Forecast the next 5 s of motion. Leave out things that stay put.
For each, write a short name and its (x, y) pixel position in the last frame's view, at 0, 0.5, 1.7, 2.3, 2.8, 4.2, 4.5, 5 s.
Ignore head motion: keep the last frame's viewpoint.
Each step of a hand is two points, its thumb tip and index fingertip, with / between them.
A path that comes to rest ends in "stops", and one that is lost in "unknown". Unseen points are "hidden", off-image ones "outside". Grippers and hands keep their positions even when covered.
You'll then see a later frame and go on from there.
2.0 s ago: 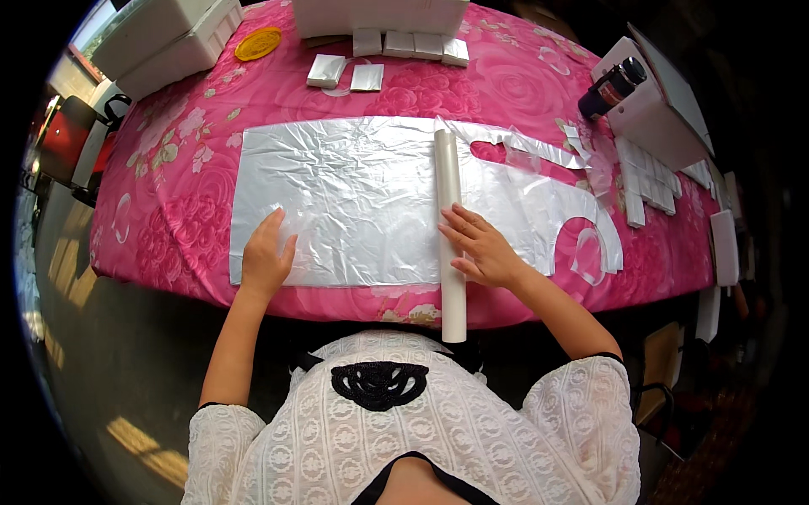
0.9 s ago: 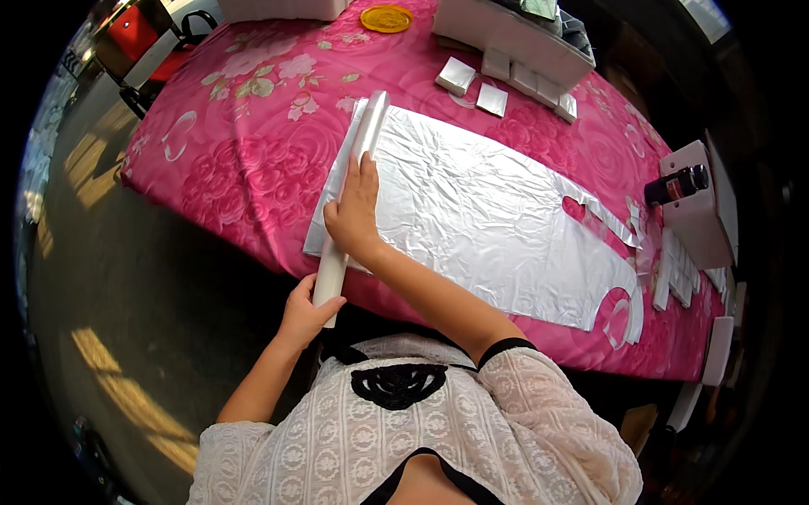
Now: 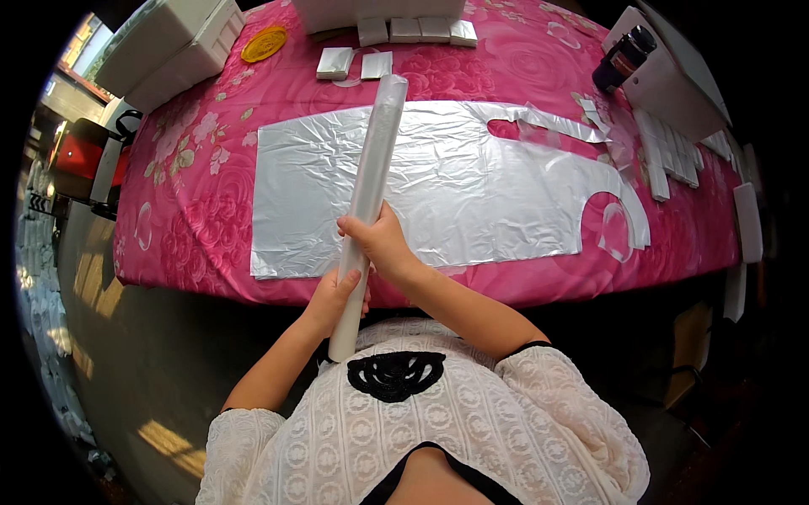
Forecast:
white plastic pipe: (364, 220) (371, 277) (411, 213) (431, 213) (457, 217) (422, 134) stops
thin translucent plastic apron: (374, 174) (394, 237) (432, 186) (429, 187) (423, 193) (423, 217) (423, 192) (424, 188)
left hand: (357, 268)/(370, 271) (351, 321)/(366, 328) (406, 279)/(412, 236) (428, 313)/(431, 257) (427, 310)/(439, 264) (404, 264)/(418, 232) (405, 214)/(405, 198) (427, 249)/(418, 205)
right hand: (341, 215)/(355, 202) (430, 158)/(431, 162) (454, 125)/(458, 131) (451, 230)/(449, 205) (486, 233)/(479, 206) (442, 247)/(426, 231) (435, 210)/(436, 216) (438, 215)/(452, 188)

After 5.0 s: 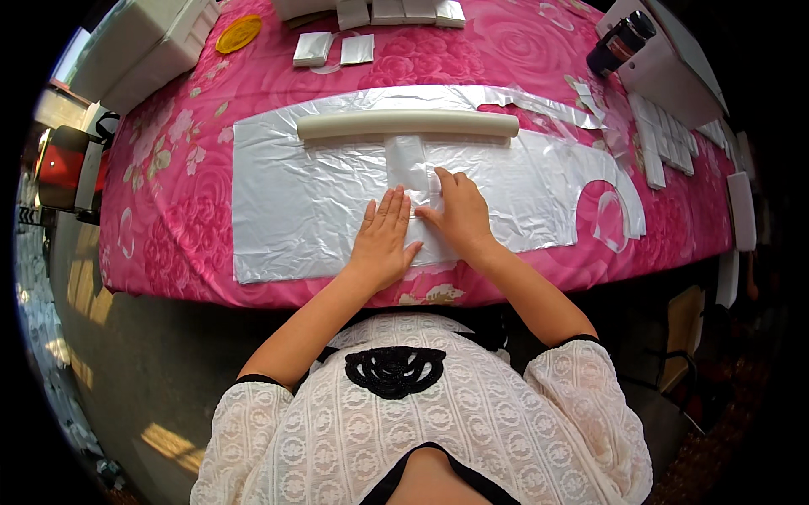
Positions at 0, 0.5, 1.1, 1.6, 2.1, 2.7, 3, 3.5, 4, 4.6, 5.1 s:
thin translucent plastic apron: (411, 179) (411, 181) (406, 202) (410, 196) (417, 200) (366, 270) (366, 298) (350, 315) (302, 84) (321, 48) hidden
left hand: (416, 243)/(405, 197) (396, 216)/(399, 207) (401, 231)/(383, 199) (414, 221)/(406, 180) (433, 232)/(406, 174) (341, 312)/(352, 316) (337, 305)/(337, 309) (344, 320)/(347, 333) (260, 117)/(258, 110) (327, 50)/(322, 53) (321, 61)/(295, 48)
right hand: (426, 208)/(440, 179) (428, 196)/(414, 176) (421, 210)/(424, 212) (415, 193)/(428, 207) (421, 204)/(438, 198) (336, 282)/(328, 244) (347, 285)/(337, 277) (335, 307)/(311, 294) (318, 85)/(319, 88) (331, 69)/(337, 57) (323, 72)/(320, 51)

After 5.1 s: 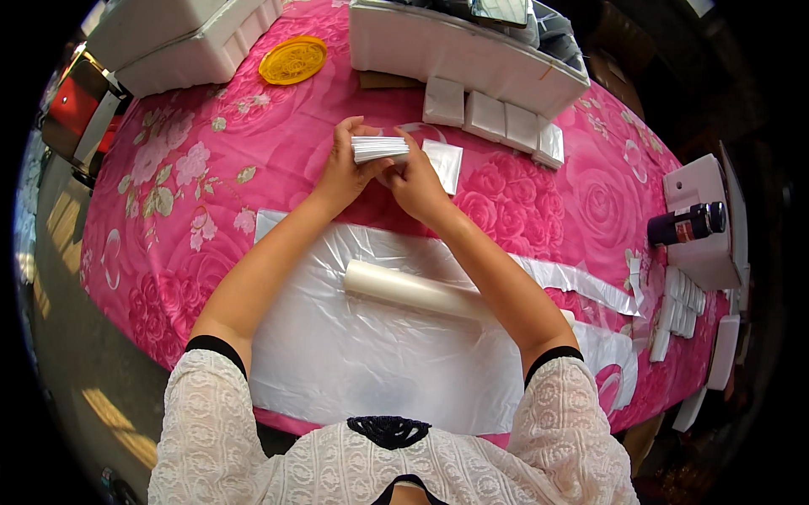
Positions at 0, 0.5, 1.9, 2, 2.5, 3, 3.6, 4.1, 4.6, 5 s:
white plastic pipe: (455, 300) (455, 300) (455, 300) (452, 301) (450, 369) (482, 381) (494, 381) (490, 362) (500, 368) (499, 375)
stack of folded white aprons: (379, 148) (394, 102) (412, 96) stops
thin translucent plastic apron: hidden hidden hidden hidden hidden (512, 366) (531, 382) (410, 332) (445, 369) (433, 344)
left hand: (390, 159)/(362, 120) (393, 100)/(387, 92) (357, 137)/(351, 124) (347, 168)/(344, 150) (446, 395)/(459, 349) (475, 411)/(489, 371) (494, 398)/(492, 386) (321, 328)/(326, 329) (433, 376)/(457, 358) (476, 379)/(488, 342)
right hand: (387, 171)/(390, 135) (481, 161)/(497, 133) (515, 281)/(525, 236) (509, 312)/(514, 269) (463, 407)/(474, 378) (616, 346)/(623, 338) (479, 437)/(492, 428) (462, 449)/(482, 438) (471, 448)/(485, 442) (475, 429)/(493, 422)

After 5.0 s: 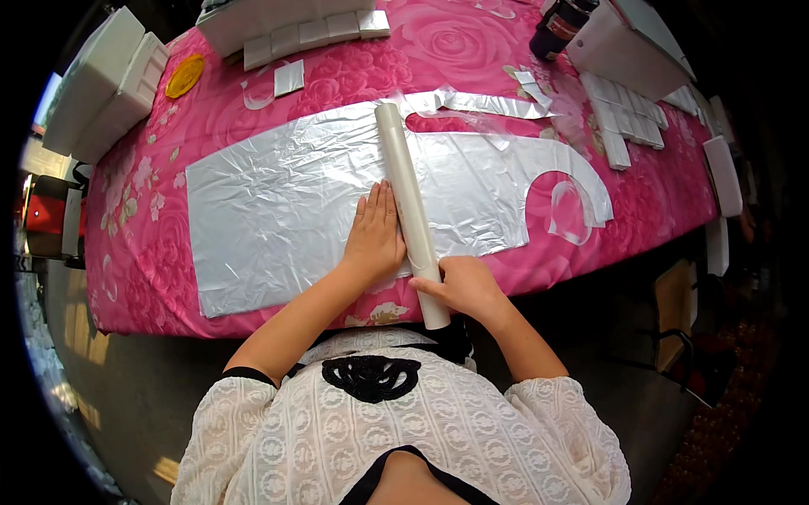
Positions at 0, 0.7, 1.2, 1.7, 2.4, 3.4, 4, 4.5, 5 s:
white plastic pipe: (412, 215) (410, 211) (410, 211) (369, 219) (226, 247) (288, 192) (308, 280) (310, 292) (298, 324)
thin translucent plastic apron: (335, 208) (323, 184) (311, 207) (310, 207) (217, 216) (289, 153) (322, 241) (320, 260) (413, 170)
left hand: (397, 231)/(387, 189) (403, 236)/(391, 191) (405, 233)/(396, 191) (314, 234)/(299, 193) (261, 330)/(229, 315) (272, 283)/(312, 274) (295, 331)/(308, 329) (302, 346)/(310, 336) (270, 374)/(275, 364)
right hand: (414, 280)/(442, 275) (249, 175)/(256, 130) (299, 250)/(282, 208) (349, 279)/(335, 252) (212, 266)/(193, 242) (260, 183)/(268, 163) (381, 132)/(383, 130) (347, 178)/(352, 183) (469, 96)/(470, 102)

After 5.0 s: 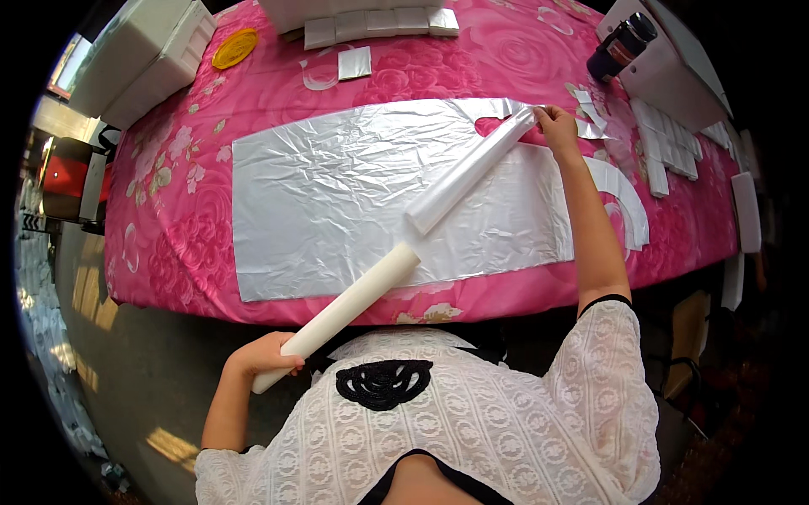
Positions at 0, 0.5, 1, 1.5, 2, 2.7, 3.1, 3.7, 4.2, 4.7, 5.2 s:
white plastic pipe: (339, 316) (400, 227) (399, 205) (511, 160) (400, 170) (393, 139) stops
thin translucent plastic apron: (469, 173) (409, 203) (409, 188) (409, 209) (404, 226) (401, 233) (404, 207) (400, 199) (402, 205) (403, 233) (406, 213)
left hand: (305, 365)/(309, 354) (370, 256)/(373, 225) (416, 322)/(420, 265) (406, 325)/(421, 271) (411, 314)/(430, 285) (390, 300)/(408, 270) (390, 248)/(382, 219) (409, 267)/(396, 223) (391, 250)/(392, 243) (394, 256)/(382, 223) (407, 234)/(387, 186)
right hand: (531, 107)/(530, 113) (440, 123)/(441, 124) (425, 196)/(419, 171) (527, 191)/(530, 161) (432, 178)/(417, 155) (428, 275)/(408, 256) (419, 225)/(421, 233) (417, 225)/(413, 191) (430, 217)/(405, 205) (423, 234)/(418, 230) (415, 212)/(426, 228)

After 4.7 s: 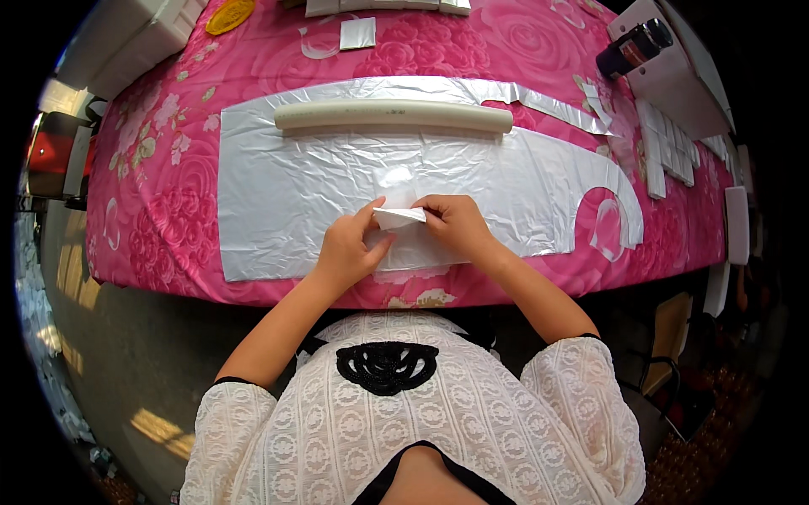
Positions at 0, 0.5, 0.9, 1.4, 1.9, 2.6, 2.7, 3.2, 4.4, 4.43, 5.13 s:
white plastic pipe: (394, 114) (394, 114) (394, 114) (394, 114) (394, 114) (395, 126) (420, 151) (443, 207) (460, 208) (458, 207) (475, 206)
thin translucent plastic apron: (399, 213) (403, 193) (410, 202) (372, 230) (317, 220) (362, 31) stops
thin translucent plastic apron: hidden hidden hidden hidden hidden hidden hidden (474, 191) (395, 194) (392, 197) (374, 187)
left hand: (388, 236)/(377, 202) (402, 214)/(385, 163) (430, 245)/(397, 173) (336, 302)/(344, 303) (297, 287)/(289, 269) (327, 282)/(321, 252) (351, 271)/(349, 231) (442, 244)/(427, 171) (317, 194)/(317, 199) (307, 196)/(306, 200) (264, 161)/(271, 139)
right hand: (419, 215)/(414, 211) (411, 192)/(422, 209) (429, 216)/(445, 206) (337, 259)/(333, 211) (337, 206)/(335, 198) (426, 145)/(433, 117) (450, 179)/(460, 152) (548, 181)/(554, 157) (467, 283)/(489, 275) (462, 287)/(487, 279) (470, 297)/(484, 299)

